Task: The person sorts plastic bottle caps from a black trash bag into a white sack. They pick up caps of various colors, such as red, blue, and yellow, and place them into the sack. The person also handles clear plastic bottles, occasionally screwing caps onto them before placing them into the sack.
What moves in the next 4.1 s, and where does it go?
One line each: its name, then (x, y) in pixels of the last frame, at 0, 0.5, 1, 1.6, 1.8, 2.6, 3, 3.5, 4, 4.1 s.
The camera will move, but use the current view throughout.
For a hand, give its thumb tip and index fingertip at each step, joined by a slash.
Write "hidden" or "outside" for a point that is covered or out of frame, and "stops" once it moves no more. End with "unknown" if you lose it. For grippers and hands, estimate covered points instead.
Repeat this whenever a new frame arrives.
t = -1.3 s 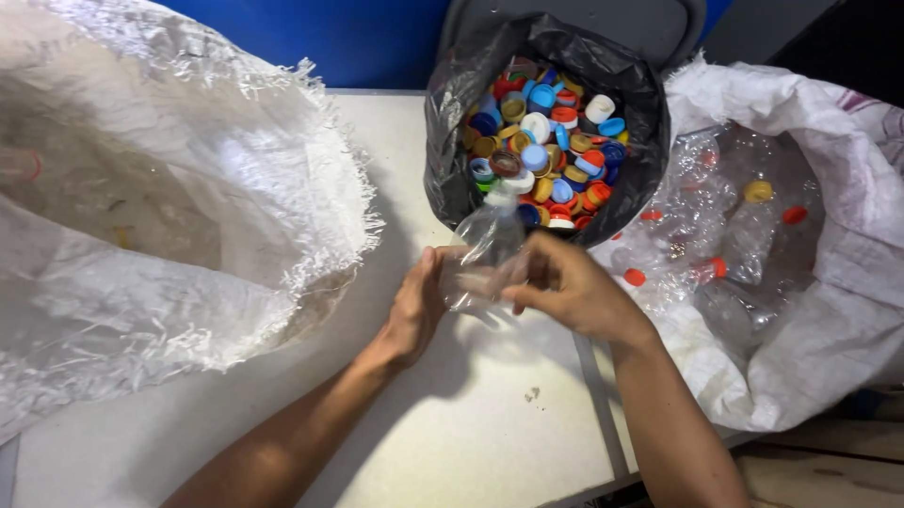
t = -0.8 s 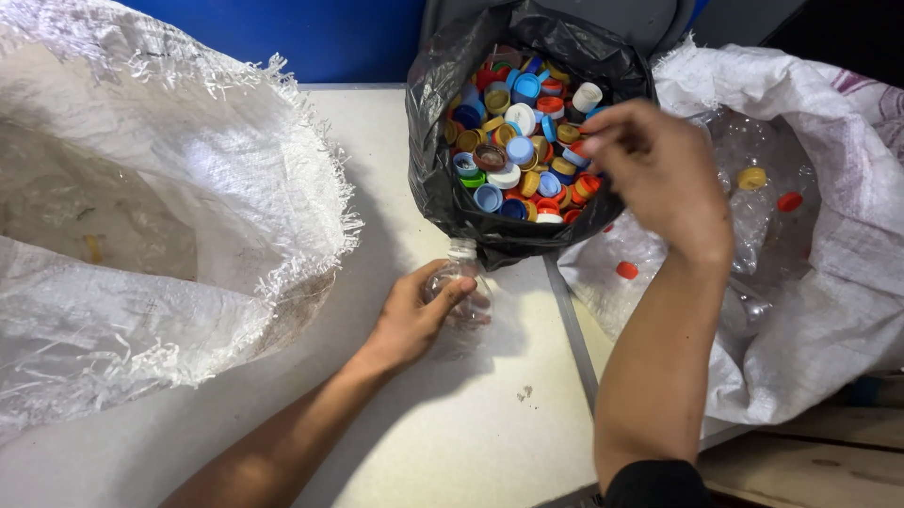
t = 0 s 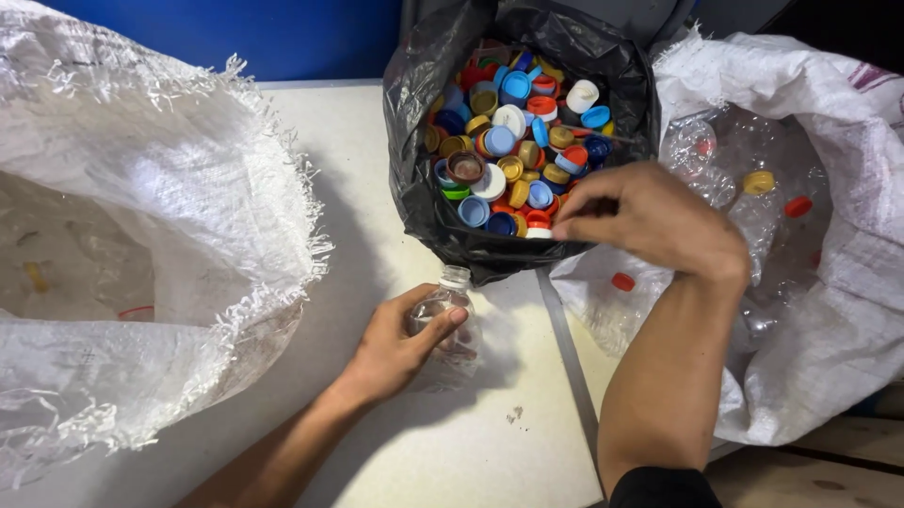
clear plastic bottle: (446, 330) (446, 329) (447, 328) (446, 328) (448, 329) (447, 327) (428, 306) (415, 300) (424, 307) (423, 307)
light blue bottle cap: hidden hidden hidden hidden hidden (515, 105) (521, 124) (429, 251) (433, 260) (432, 261)
white bottle cap: hidden hidden hidden (575, 102) (496, 118) stops
left hand: (461, 314)/(461, 311) (462, 315)/(462, 314) (464, 317)/(461, 311) (463, 315)/(461, 312) (463, 316)/(461, 311) (464, 319)/(461, 302) (438, 310)/(431, 274) (432, 301)/(414, 258) (435, 312)/(423, 268) (436, 313)/(425, 269)
right hand: (563, 228)/(562, 218) (618, 111)/(610, 97) (544, 143)/(541, 105) (600, 95)/(608, 82) (567, 122)/(570, 107) (512, 127)/(513, 87) (506, 133)/(522, 109) (444, 272)/(450, 253) (446, 268)/(417, 244) (441, 269)/(418, 246)

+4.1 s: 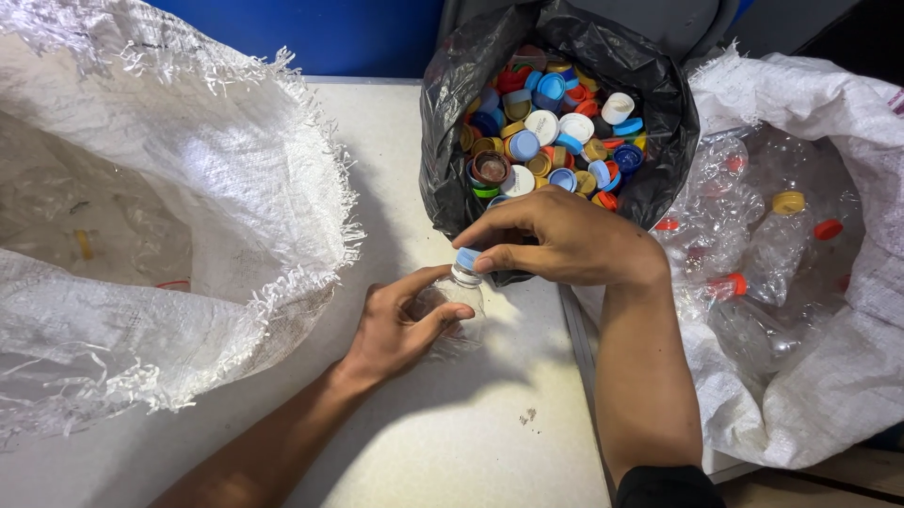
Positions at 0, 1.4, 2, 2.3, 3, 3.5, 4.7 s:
right hand: (478, 268)/(456, 244) (500, 184)/(496, 151) (541, 235)/(534, 219) (569, 185)/(542, 167) (560, 205)/(536, 174) (599, 208)/(580, 206) (582, 167)/(575, 133)

